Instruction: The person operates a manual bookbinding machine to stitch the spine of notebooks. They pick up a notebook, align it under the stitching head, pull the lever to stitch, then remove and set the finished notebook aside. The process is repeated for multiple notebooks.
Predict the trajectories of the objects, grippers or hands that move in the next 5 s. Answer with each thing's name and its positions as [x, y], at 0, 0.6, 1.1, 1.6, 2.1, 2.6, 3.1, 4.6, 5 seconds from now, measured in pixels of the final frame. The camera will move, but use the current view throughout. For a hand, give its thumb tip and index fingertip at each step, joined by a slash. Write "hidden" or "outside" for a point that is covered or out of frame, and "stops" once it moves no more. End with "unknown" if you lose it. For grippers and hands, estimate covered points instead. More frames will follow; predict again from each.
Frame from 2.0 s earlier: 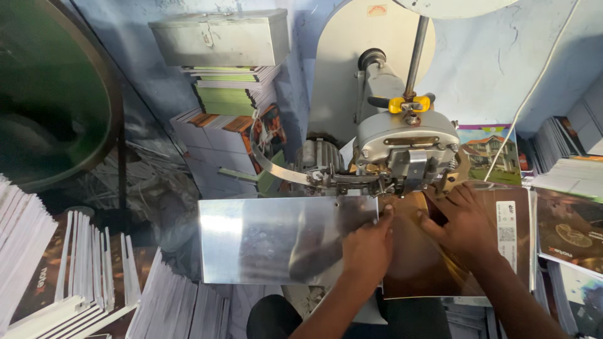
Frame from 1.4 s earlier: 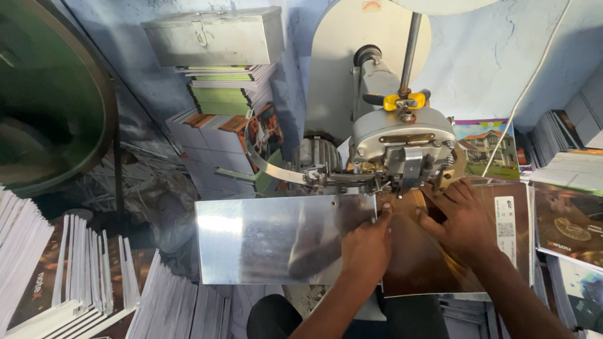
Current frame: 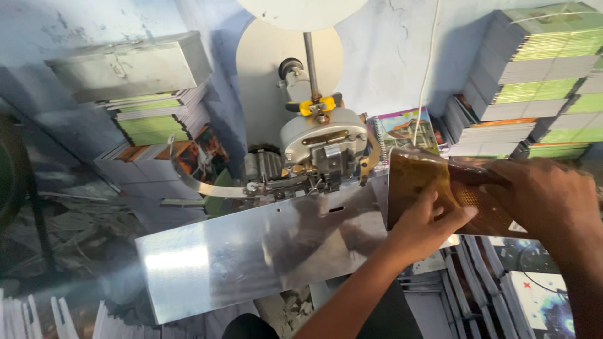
brown notebook with brain cover: [457, 196] [490, 163] [472, 155] [474, 154] [519, 159] [520, 204] [475, 218] hidden hidden
left hand: [469, 213]/[432, 185] [507, 185]/[480, 156] [418, 160]/[419, 142] [412, 159]/[415, 144] [434, 172]/[419, 156] [422, 194]/[425, 190] [413, 200]/[419, 197] [400, 223]/[403, 204] [398, 223]/[400, 205]
right hand: [490, 190]/[498, 175] [497, 227]/[503, 193] [478, 228]/[489, 192] [525, 236]/[519, 212] [563, 244]/[557, 247] [555, 258]/[552, 257] [480, 242]/[484, 242] [454, 256]/[456, 255] [471, 253]/[483, 246]

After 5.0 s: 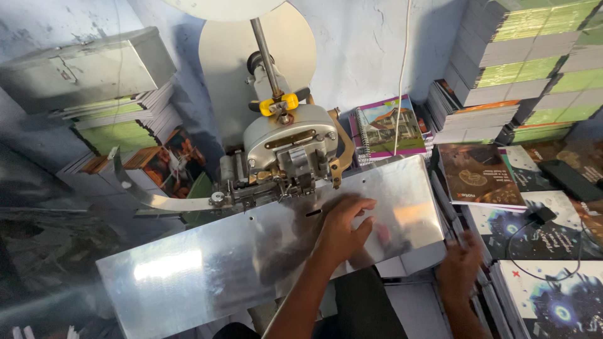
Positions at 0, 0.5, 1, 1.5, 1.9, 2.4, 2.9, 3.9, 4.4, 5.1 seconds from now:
left hand: [373, 221]/[373, 202] [363, 218]/[363, 199] [310, 222]/[308, 208] [309, 226]/[309, 211] [308, 226]/[308, 213] [309, 225]/[308, 211] [309, 225]/[309, 212] [305, 228]/[304, 204] [248, 252]/[244, 231] [95, 296]/[72, 272]
right hand: [452, 244]/[463, 236] [366, 197]/[361, 173] [332, 206]/[350, 165] [331, 207]/[351, 167] [331, 207]/[351, 166] [331, 207]/[350, 166] [332, 207]/[350, 166] [329, 210]/[348, 171] [275, 246]/[266, 227] [213, 250]/[207, 223]

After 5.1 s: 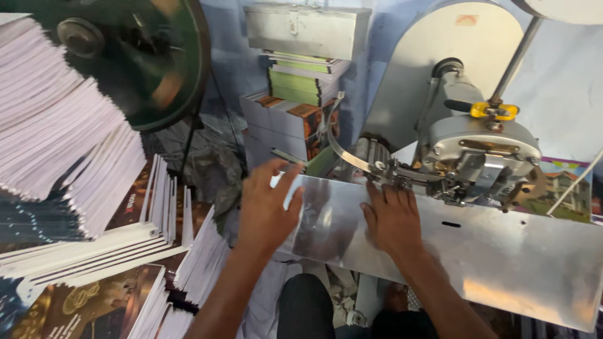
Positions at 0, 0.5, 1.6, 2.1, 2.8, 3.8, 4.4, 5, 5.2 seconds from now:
blue and white notebook with face cover: [11, 23] [11, 23] outside outside outside [259, 185] [329, 209] [340, 233] [327, 235]
left hand: [299, 191]/[300, 166] [188, 153]/[177, 122] outside outside [106, 160]/[101, 139] [261, 157]/[266, 112] [327, 182]/[329, 160] [264, 204]/[265, 197] [260, 252]/[261, 226]
right hand: [364, 207]/[370, 182] [357, 204]/[368, 182] [341, 202]/[344, 180] [222, 185]/[226, 169] [121, 111]/[117, 111] [324, 191]/[314, 179] [386, 218]/[376, 200] [400, 244]/[391, 221] [386, 243]/[382, 217]

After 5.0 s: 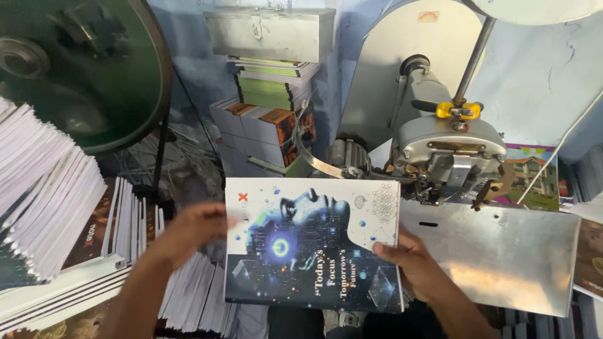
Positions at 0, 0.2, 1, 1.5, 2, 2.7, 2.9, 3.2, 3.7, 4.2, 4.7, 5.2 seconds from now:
blue and white notebook with face cover: [313, 243] [301, 247] [249, 257] [218, 236] [227, 205] [276, 233] [282, 234] [291, 234] [306, 238] [351, 244] [384, 244] [388, 244]
left hand: [236, 219]/[239, 210] [237, 268]/[238, 239] [193, 299]/[194, 269] [80, 266]/[150, 260] [153, 222]/[157, 210] [230, 204]/[231, 205] [236, 205]/[231, 207] [247, 203]/[237, 208] [262, 206]/[249, 213] [301, 211]/[292, 213] [333, 214]/[324, 215] [338, 214]/[328, 217]
right hand: [377, 246]/[369, 222] [364, 247]/[359, 219] [332, 284]/[322, 268] [302, 278]/[291, 267] [288, 228]/[280, 222] [326, 209]/[331, 229] [332, 209]/[342, 231] [341, 204]/[352, 226] [360, 209]/[375, 229] [407, 213]/[420, 237] [444, 219]/[469, 206] [448, 223]/[455, 197]

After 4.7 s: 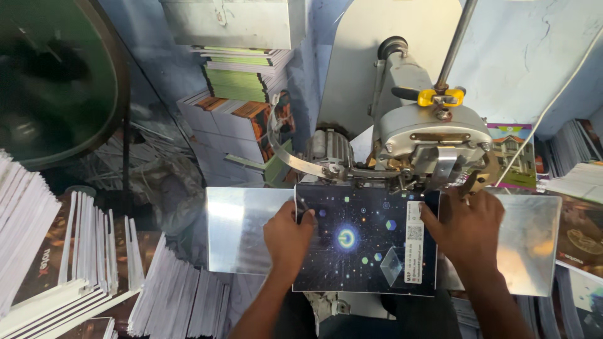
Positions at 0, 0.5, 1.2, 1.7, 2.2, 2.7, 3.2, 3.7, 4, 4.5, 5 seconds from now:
blue and white notebook with face cover: [366, 239] [369, 239] [385, 240] [408, 241] [423, 242] [435, 243] [464, 244] [470, 245] [472, 244] [472, 245] [514, 238]
left hand: [312, 212]/[302, 214] [317, 212]/[306, 215] [331, 215]/[325, 198] [356, 216]/[350, 199] [371, 216]/[364, 199] [381, 218]/[375, 201] [399, 233]/[401, 203] [404, 233]/[408, 202] [403, 233]/[408, 203] [405, 233]/[409, 201] [466, 263]/[463, 240]
right hand: [424, 209]/[448, 195] [428, 213]/[433, 187] [436, 211]/[447, 185] [425, 213]/[435, 190] [440, 214]/[451, 186] [435, 211]/[449, 184] [437, 210]/[441, 189] [443, 211]/[447, 189] [444, 210]/[449, 188] [459, 223]/[461, 204] [507, 217]/[511, 188]

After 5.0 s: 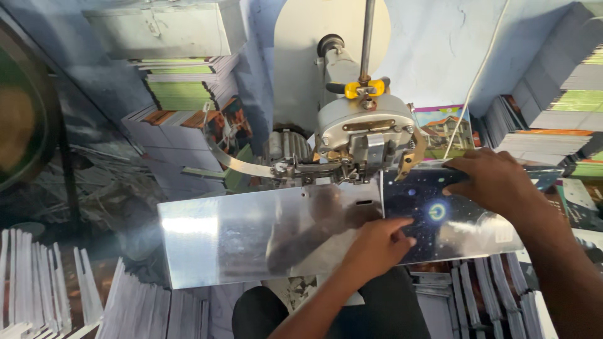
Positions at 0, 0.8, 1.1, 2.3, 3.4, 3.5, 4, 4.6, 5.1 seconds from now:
blue and white notebook with face cover: [454, 212] [511, 158] [517, 163] [534, 163] [504, 245] [497, 257] hidden hidden hidden
left hand: [414, 242]/[411, 221] [548, 208]/[516, 180] [501, 187]/[516, 192] [475, 176]/[475, 170] [461, 193]/[456, 172] [461, 193]/[455, 173] [457, 200]/[455, 180] [461, 199]/[452, 172] [448, 211]/[430, 178]
right hand: [447, 193]/[448, 165] [541, 209]/[549, 182] [481, 228]/[494, 183] [582, 249]/[574, 245] [510, 270]/[512, 273] [497, 269]/[497, 270] [495, 259]/[487, 263] [513, 181]/[537, 163] [439, 199]/[448, 176]

